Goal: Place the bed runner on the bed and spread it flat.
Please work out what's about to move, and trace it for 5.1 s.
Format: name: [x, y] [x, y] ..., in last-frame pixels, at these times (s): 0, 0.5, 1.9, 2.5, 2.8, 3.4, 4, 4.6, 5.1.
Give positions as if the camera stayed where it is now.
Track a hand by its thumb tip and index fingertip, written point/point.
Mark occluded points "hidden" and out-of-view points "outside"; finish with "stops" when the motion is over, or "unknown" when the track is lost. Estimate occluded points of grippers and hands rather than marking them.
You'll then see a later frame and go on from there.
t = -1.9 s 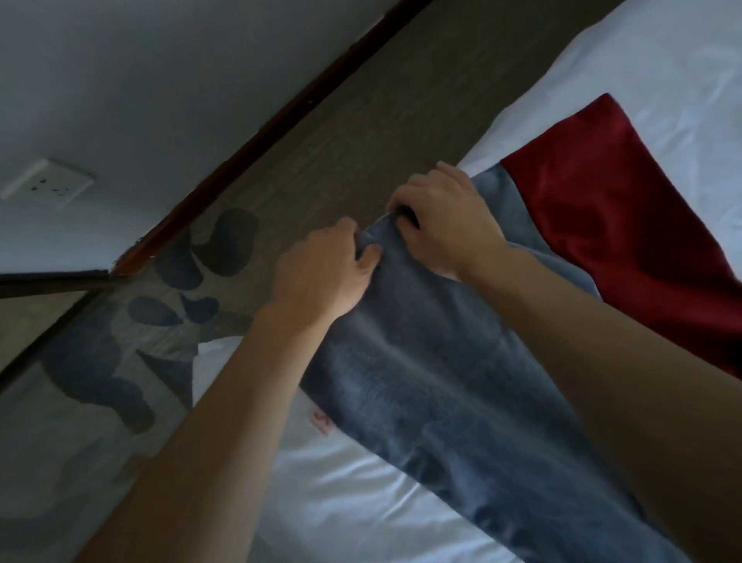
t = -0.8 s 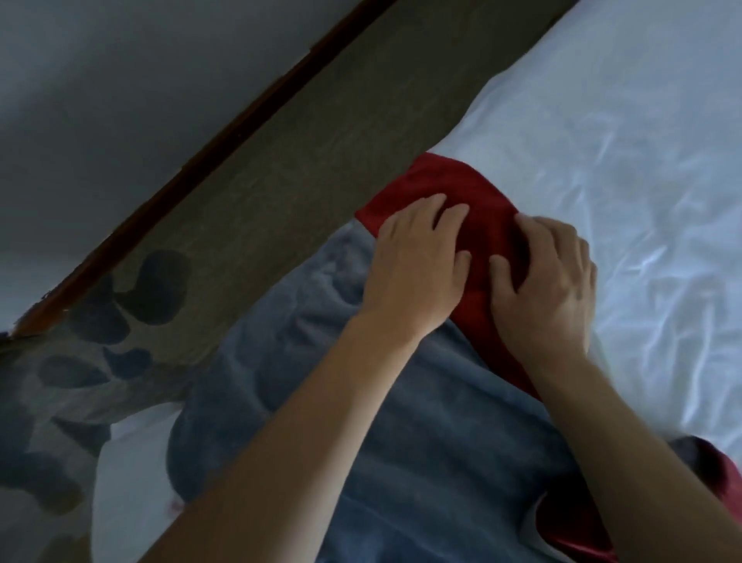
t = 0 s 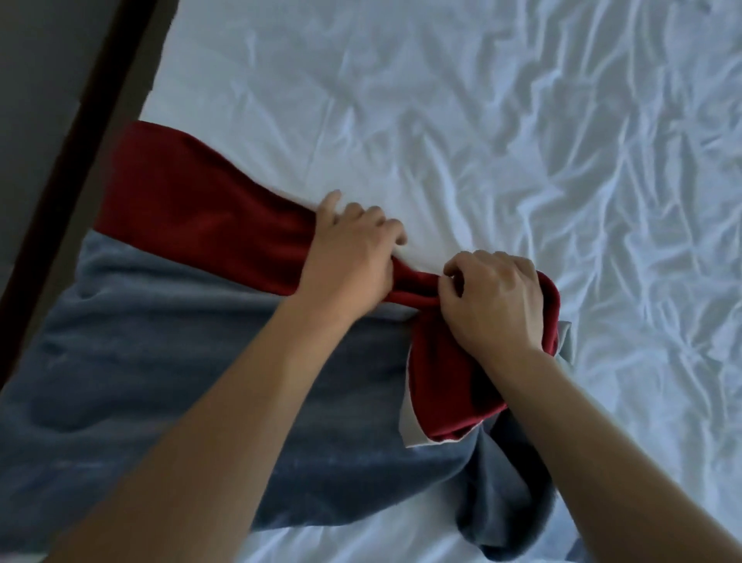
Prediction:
blue-gray bed runner with red stripe: [359, 395] [361, 362] [471, 419] [614, 430] [608, 423] [623, 425] [647, 446] [679, 462] [692, 461]
left hand: [380, 248]/[396, 236] [525, 311]/[509, 288] [684, 424]/[691, 399] outside outside outside outside outside outside
right hand: [455, 275]/[456, 280] [539, 317]/[546, 297] [678, 438]/[672, 452] outside outside/[741, 429] [672, 505]/[678, 488] outside outside outside

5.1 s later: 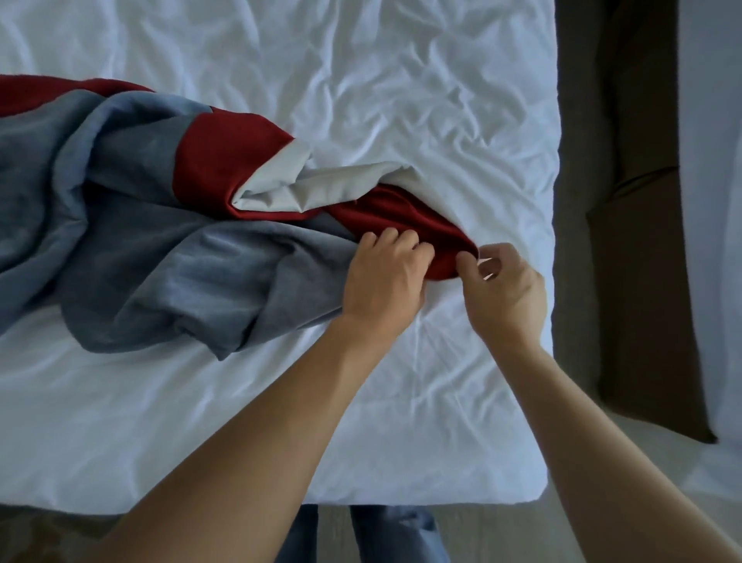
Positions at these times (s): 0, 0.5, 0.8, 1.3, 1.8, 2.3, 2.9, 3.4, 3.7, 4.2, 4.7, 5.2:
blue-gray bed runner with red stripe: [145, 221] [167, 223] [178, 224] [188, 225] [248, 238] [354, 237] [467, 214] [461, 198] [449, 195] [444, 198] [424, 204] [429, 201]
left hand: [417, 266]/[421, 268] [420, 249]/[427, 235] [389, 237]/[401, 238] [404, 249]/[414, 236] [510, 320]/[510, 313] [565, 256]/[562, 263] [614, 169]/[607, 179] [595, 181]/[585, 181] [597, 179]/[590, 177] [577, 195]/[578, 199] [549, 231]/[550, 232] [552, 239]/[560, 235]
right hand: [468, 252]/[477, 256] [460, 265]/[455, 284] [422, 287]/[428, 305] [509, 311]/[501, 303] [527, 315]/[518, 316] [590, 250]/[581, 256] [583, 220]/[575, 226] [590, 209]/[577, 201] [573, 210]/[573, 212] [584, 204]/[569, 206] [599, 196]/[592, 209] [584, 228]/[578, 235]

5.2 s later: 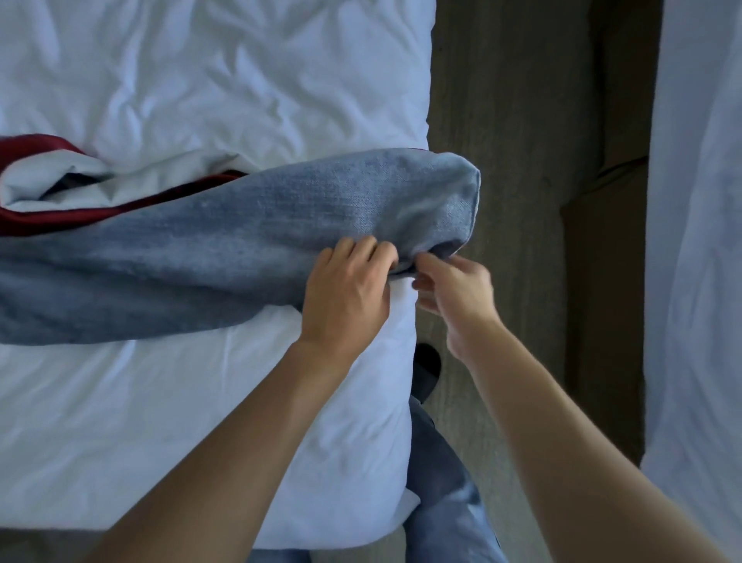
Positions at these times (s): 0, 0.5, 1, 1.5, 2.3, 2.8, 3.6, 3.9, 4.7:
blue-gray bed runner with red stripe: [191, 244] [209, 246] [217, 243] [141, 249] [251, 278] [211, 287] [1, 248] outside [22, 239]
left hand: [367, 276]/[378, 272] [395, 307]/[407, 308] [383, 300]/[390, 299] [308, 340]/[320, 335] [407, 346]/[411, 353] [357, 371]/[365, 375] [172, 365]/[185, 370] [122, 347]/[135, 351] [207, 174]/[210, 154]
right hand: [419, 261]/[414, 268] [430, 293]/[424, 294] [484, 306]/[484, 304] [404, 311]/[404, 323] [470, 373]/[466, 381] [397, 385]/[398, 393] [234, 375]/[229, 392] [273, 390]/[270, 401] [341, 195]/[356, 173]

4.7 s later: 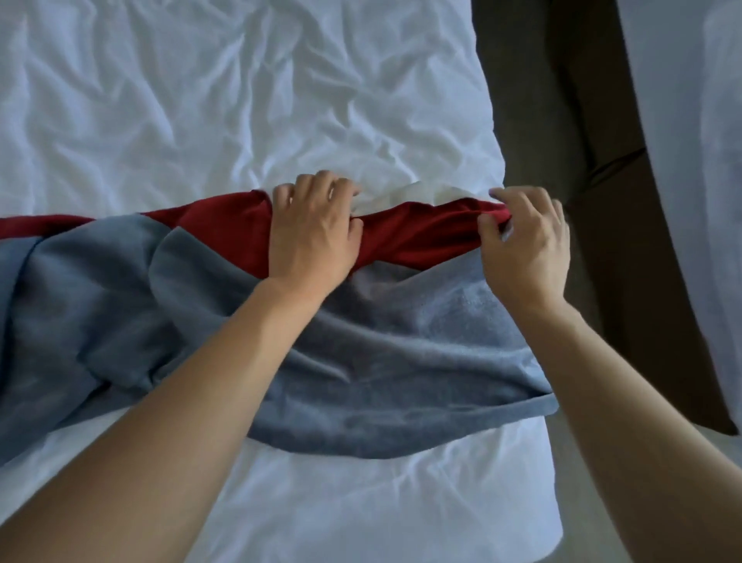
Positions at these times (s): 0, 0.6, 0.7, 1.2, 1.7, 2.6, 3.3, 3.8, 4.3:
blue-gray bed runner with red stripe: [191, 308] [197, 268] [194, 264] [351, 289] [330, 304] [140, 320] [126, 311] [137, 302] [129, 293]
left hand: [351, 216]/[351, 197] [365, 162]/[366, 155] [353, 156]/[356, 154] [433, 115]/[429, 124] [387, 137]/[389, 129] [172, 214]/[174, 238] [111, 176]/[113, 176] [143, 185]/[144, 174] [158, 167]/[136, 178]
right hand: [491, 212]/[494, 191] [454, 171]/[453, 163] [461, 159]/[457, 159] [489, 154]/[481, 153] [463, 144]/[452, 132] [265, 208]/[260, 202] [236, 199]/[235, 205] [239, 176]/[241, 173] [210, 152]/[214, 151]

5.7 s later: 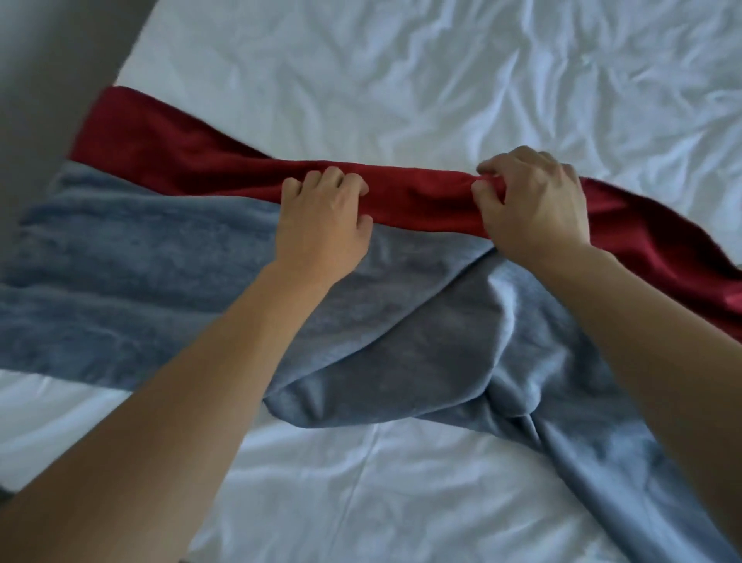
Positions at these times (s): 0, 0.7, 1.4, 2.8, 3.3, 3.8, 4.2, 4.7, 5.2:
blue-gray bed runner with red stripe: [441, 302] [361, 321] [394, 298] [212, 231] [213, 216] [233, 228] [292, 266] [372, 299] [429, 304]
left hand: [362, 207]/[360, 181] [355, 230]/[359, 229] [350, 109]/[354, 117] [146, 68]/[157, 74] [158, 70]/[167, 51] [113, 213]/[117, 197] [215, 342]/[223, 337] [337, 437]/[338, 422] [378, 355]/[389, 356]
right hand: [485, 175]/[486, 164] [393, 224]/[397, 252] [432, 129]/[431, 136] [193, 73]/[202, 77] [199, 73]/[202, 61] [162, 226]/[166, 225] [242, 346]/[236, 352] [372, 444]/[367, 444] [493, 434]/[501, 405]

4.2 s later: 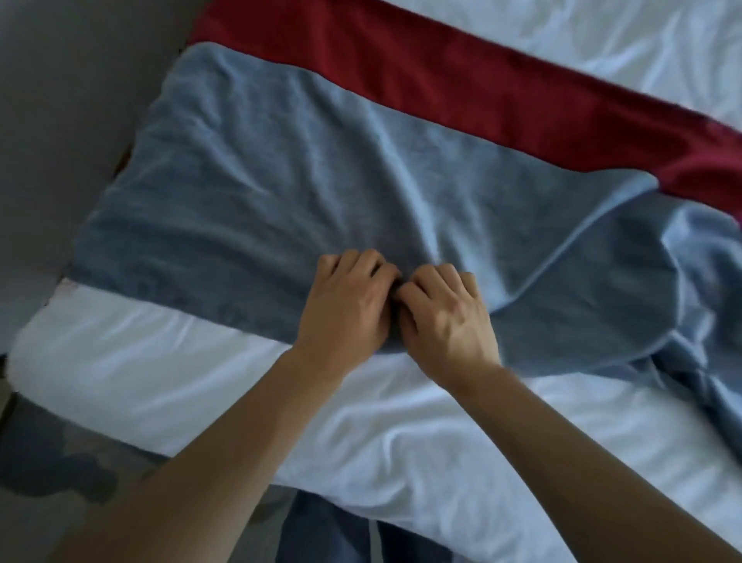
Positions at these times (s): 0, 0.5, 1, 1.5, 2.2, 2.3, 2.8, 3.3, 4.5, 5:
blue-gray bed runner with red stripe: [487, 215] [562, 253] [622, 259] [657, 265] [679, 264] [683, 266] [685, 275] [704, 310] [722, 378] outside
left hand: [384, 294]/[389, 289] [511, 391]/[510, 376] [567, 309]/[575, 310] [656, 331]/[639, 327] [668, 332]/[656, 314] [681, 334]/[661, 317] [669, 327]/[656, 316] [710, 399]/[696, 390] [715, 514]/[725, 516] outside
right hand: [414, 299]/[410, 304] [543, 397]/[538, 397] [655, 387]/[664, 360] [732, 370]/[715, 361] [739, 364]/[731, 353] outside/[735, 355] outside outside outside outside

